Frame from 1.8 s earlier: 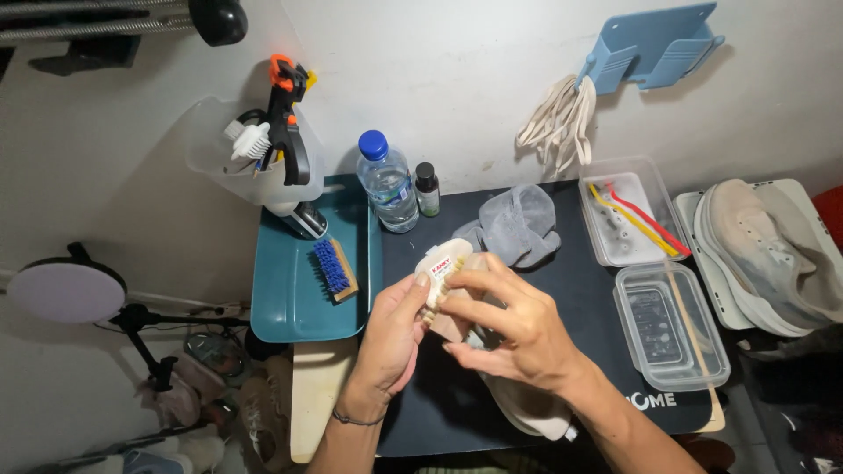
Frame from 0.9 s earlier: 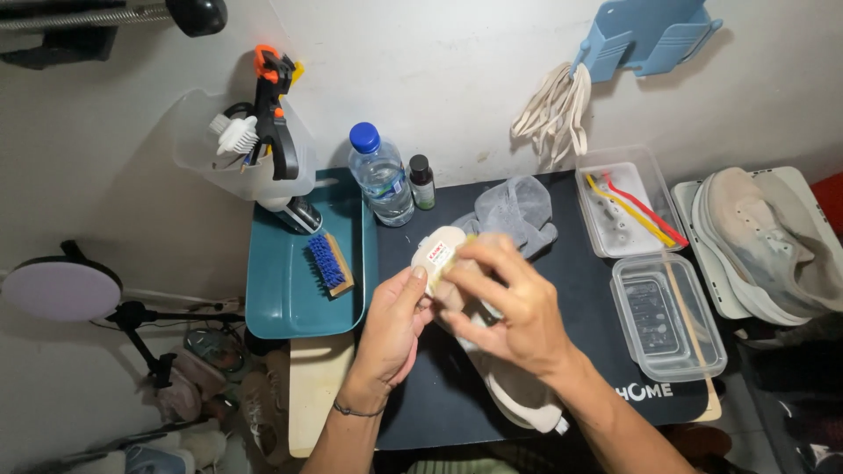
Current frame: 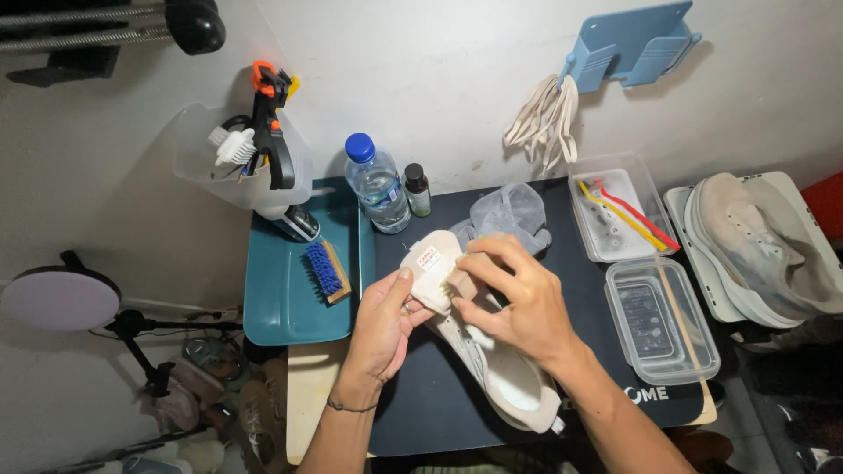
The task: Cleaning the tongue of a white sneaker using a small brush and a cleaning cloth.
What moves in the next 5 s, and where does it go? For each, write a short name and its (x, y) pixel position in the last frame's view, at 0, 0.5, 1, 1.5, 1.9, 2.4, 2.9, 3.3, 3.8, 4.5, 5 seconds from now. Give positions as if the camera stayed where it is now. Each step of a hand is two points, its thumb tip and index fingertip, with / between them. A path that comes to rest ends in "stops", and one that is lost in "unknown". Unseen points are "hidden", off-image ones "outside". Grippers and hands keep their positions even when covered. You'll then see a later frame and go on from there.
wooden brush with yellow bristles: (470, 279) (467, 272) (470, 267) (469, 269) (447, 290) (450, 290) (469, 281) (482, 254) (484, 252) (524, 231) (492, 250)
left hand: (411, 264)/(431, 258) (416, 267)/(435, 258) (413, 272)/(441, 258) (412, 274)/(438, 262) (411, 269)/(430, 260) (410, 269)/(432, 259) (429, 253)/(446, 250) (425, 250)/(443, 259) (435, 244)/(451, 257) (447, 244)/(459, 258) (464, 236)/(476, 252)
right hand: (454, 295)/(455, 267) (451, 290)/(457, 259) (452, 281)/(459, 256) (453, 279)/(459, 256) (424, 326)/(420, 295) (435, 325)/(428, 299) (444, 314)/(456, 274) (469, 279)/(466, 257) (472, 284)/(460, 257) (509, 262)/(499, 237) (481, 285)/(469, 260)

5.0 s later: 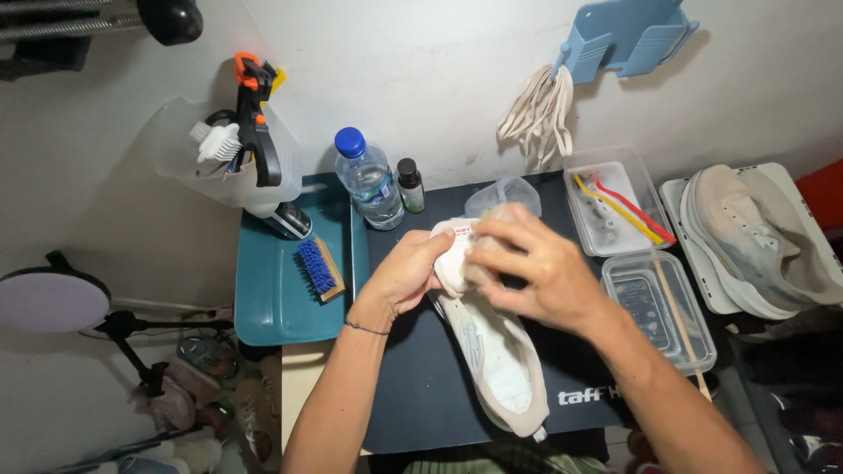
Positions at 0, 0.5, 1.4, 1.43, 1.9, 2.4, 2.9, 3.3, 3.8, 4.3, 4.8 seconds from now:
white sneaker: (491, 337) (491, 336) (496, 344) (496, 344) (496, 347) (495, 352) (493, 351) (490, 354) stops
wooden brush with yellow bristles: (489, 246) (489, 246) (473, 269) (473, 272) (475, 269) (474, 275) (477, 268) (451, 288) stops
left hand: (460, 231)/(472, 248) (456, 226)/(472, 242) (447, 230)/(466, 242) (448, 231)/(466, 242) (440, 231)/(458, 240) (432, 235)/(452, 241) (431, 252)/(453, 252) (424, 250)/(455, 250) (423, 254)/(455, 252) (423, 254)/(454, 254) (417, 259)/(447, 257)
right hand: (477, 282)/(466, 257) (469, 276)/(468, 246) (453, 306)/(454, 277) (458, 301)/(459, 272) (459, 307)/(454, 282) (460, 311)/(452, 287) (462, 288)/(468, 257) (436, 323)/(432, 298) stops

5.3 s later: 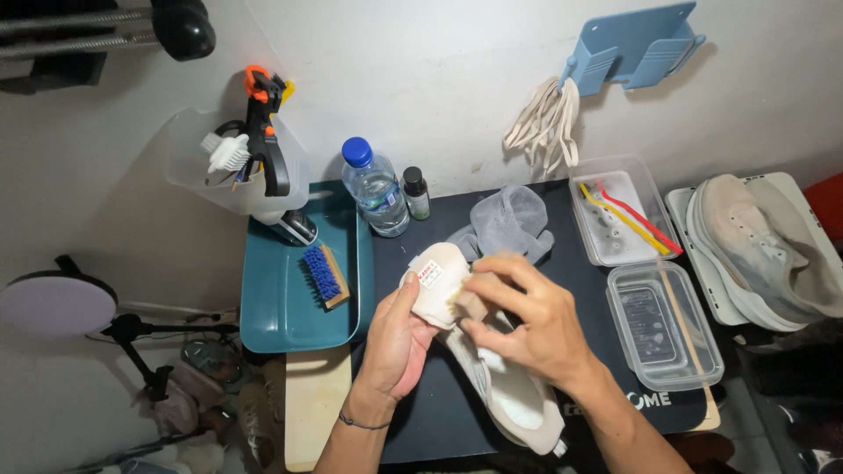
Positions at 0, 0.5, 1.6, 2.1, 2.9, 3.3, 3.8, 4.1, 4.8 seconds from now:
wooden brush with yellow bristles: (478, 296) (490, 266) (451, 306) (452, 319) (468, 313) (495, 276) (491, 273) (458, 296) (481, 273)
left hand: (413, 276)/(445, 263) (417, 266)/(448, 262) (428, 268)/(461, 267) (432, 269)/(464, 269) (428, 266)/(458, 265) (431, 259)/(459, 260) (432, 261)/(461, 262) (429, 271)/(461, 264) (429, 270)/(460, 258)
right hand: (468, 316)/(467, 286) (473, 296)/(468, 274) (437, 344)/(430, 315) (444, 337)/(443, 312) (454, 352)/(449, 331) (473, 305)/(476, 276) (468, 292)/(475, 265) (451, 316)/(454, 295) (470, 285)/(475, 265)

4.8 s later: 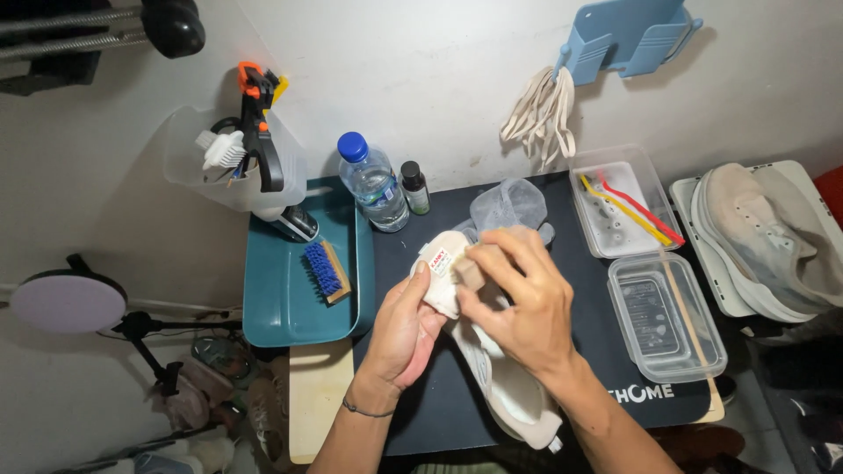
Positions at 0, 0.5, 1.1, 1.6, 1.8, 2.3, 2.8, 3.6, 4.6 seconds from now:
wooden brush with yellow bristles: (476, 266) (477, 269) (459, 298) (469, 296) (486, 286) (483, 276) (478, 269) (483, 274) (485, 276)
right hand: (465, 278)/(469, 258) (459, 282)/(467, 254) (429, 322)/(443, 319) (452, 327)/(455, 308) (477, 300)/(478, 289) (464, 300)/(472, 276) (466, 280)/(470, 259) (472, 287)/(476, 266) (467, 314)/(466, 287)

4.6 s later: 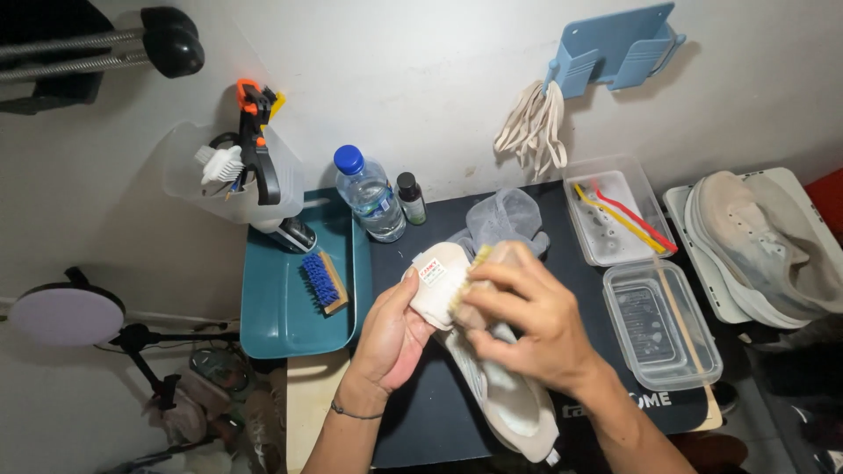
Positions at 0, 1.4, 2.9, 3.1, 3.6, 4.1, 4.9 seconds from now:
white sneaker: (486, 369) (490, 350) (490, 350) (491, 351) (489, 354) stops
wooden brush with yellow bristles: (479, 284) (463, 270) (482, 267) (488, 253) (479, 250) (508, 253) (535, 277)
left hand: (416, 265)/(448, 266) (452, 241)/(466, 256) (439, 232)/(460, 245) (440, 231)/(463, 245) (426, 238)/(456, 252) (415, 247)/(447, 257) (394, 264)/(411, 251)
right hand: (462, 323)/(461, 296) (461, 305)/(441, 274) (473, 298)/(460, 274) (479, 277)/(467, 250) (466, 267)/(459, 248) (491, 274)/(488, 252) (555, 273)/(533, 259)

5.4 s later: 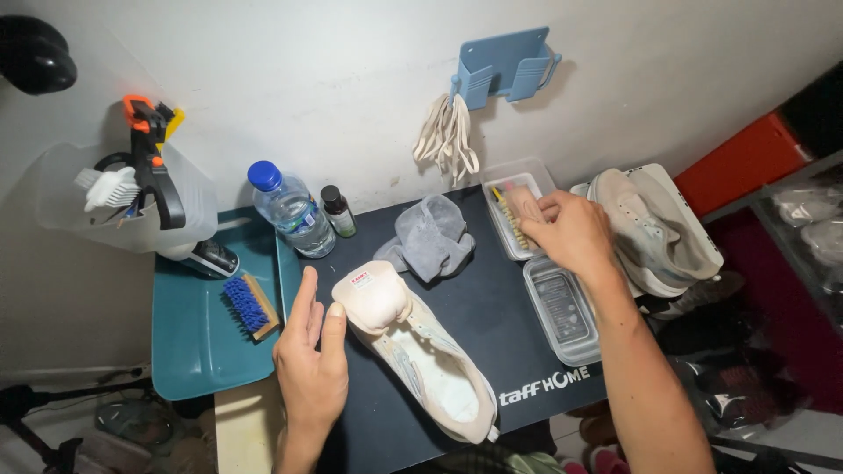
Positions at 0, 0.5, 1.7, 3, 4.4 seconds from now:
wooden brush with yellow bristles: (520, 216) (515, 213) (514, 209) (579, 173) (536, 210)
grey cleaning cloth: (429, 238) (429, 238) (429, 238) (454, 232) (438, 235)
left hand: (334, 310)/(309, 271) (354, 313)/(328, 268) (478, 269)/(473, 238) (439, 240)/(442, 215) (419, 230)/(412, 206)
right hand: (524, 224)/(536, 212) (518, 229)/(532, 226) (510, 226)/(531, 215) (576, 194)/(604, 177) (526, 229)/(559, 194)

